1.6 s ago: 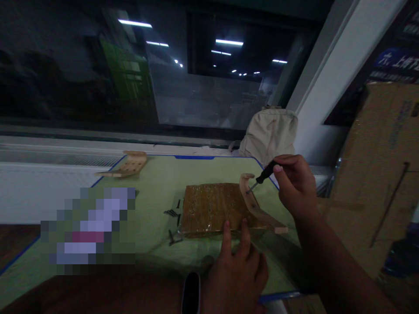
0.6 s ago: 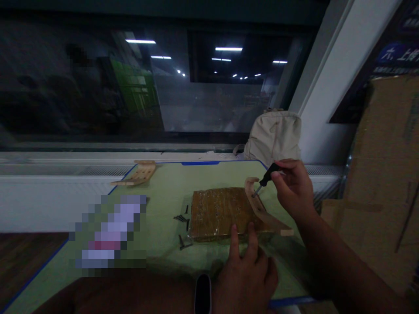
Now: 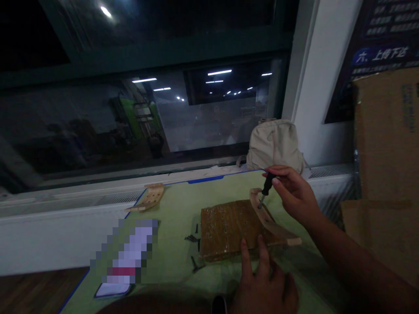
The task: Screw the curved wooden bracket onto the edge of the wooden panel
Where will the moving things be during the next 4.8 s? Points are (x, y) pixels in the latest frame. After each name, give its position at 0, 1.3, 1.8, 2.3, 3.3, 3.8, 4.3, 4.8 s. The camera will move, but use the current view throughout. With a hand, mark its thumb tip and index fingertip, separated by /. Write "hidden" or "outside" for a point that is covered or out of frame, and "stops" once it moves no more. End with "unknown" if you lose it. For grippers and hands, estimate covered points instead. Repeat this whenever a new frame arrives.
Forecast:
left hand: (296, 289)/(284, 274) (285, 279)/(271, 263) unknown
right hand: (272, 179)/(269, 176) (265, 182)/(272, 176) (268, 179)/(273, 176) (268, 179)/(274, 175) (267, 184)/(271, 178) stops

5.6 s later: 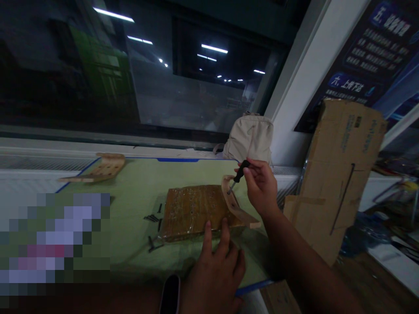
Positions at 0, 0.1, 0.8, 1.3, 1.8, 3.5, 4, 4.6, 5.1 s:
right hand: (243, 169)/(246, 162) (244, 166)/(251, 163) (241, 172)/(244, 164) (244, 170)/(248, 165) (244, 172)/(245, 165) (240, 175)/(240, 168) (239, 177)/(239, 170) (241, 176)/(248, 168) (243, 175)/(249, 169)

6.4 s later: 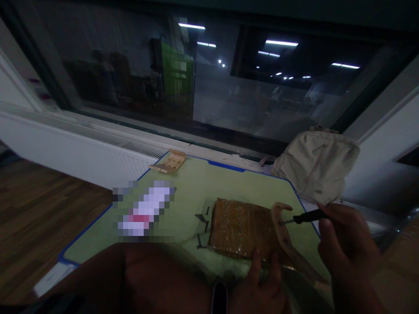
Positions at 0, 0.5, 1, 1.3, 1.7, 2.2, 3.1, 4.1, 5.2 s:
black-handled screwdriver: (305, 217) (304, 215) (304, 216) (298, 214) (303, 214) (304, 216) (297, 212) stops
left hand: (295, 313)/(285, 292) outside/(285, 297) outside/(284, 297) outside/(285, 297) outside/(286, 297) outside/(285, 297) outside/(284, 297) outside/(285, 297) outside/(285, 298)
right hand: (315, 218)/(314, 206) (308, 208)/(318, 204) (307, 209)/(314, 204) (304, 217)/(304, 201) (310, 215)/(306, 197) (302, 210)/(321, 204) (302, 215)/(307, 205) (306, 213)/(313, 205) (307, 216)/(307, 205)

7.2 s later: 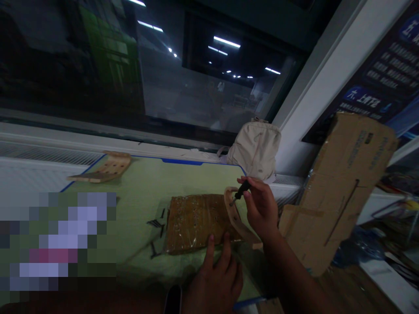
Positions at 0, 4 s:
right hand: (244, 193)/(246, 183) (249, 185)/(250, 183)

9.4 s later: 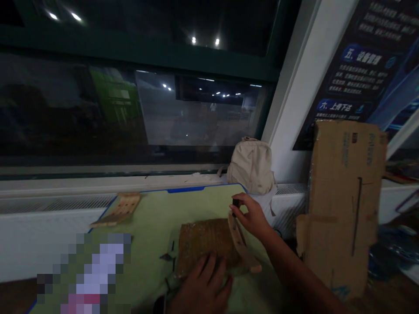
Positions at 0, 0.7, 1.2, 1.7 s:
left hand: (230, 299)/(229, 276) (231, 306)/(230, 282) stops
right hand: (232, 206)/(231, 201) (240, 212)/(240, 204) (241, 213)/(242, 207) (240, 215)/(241, 209)

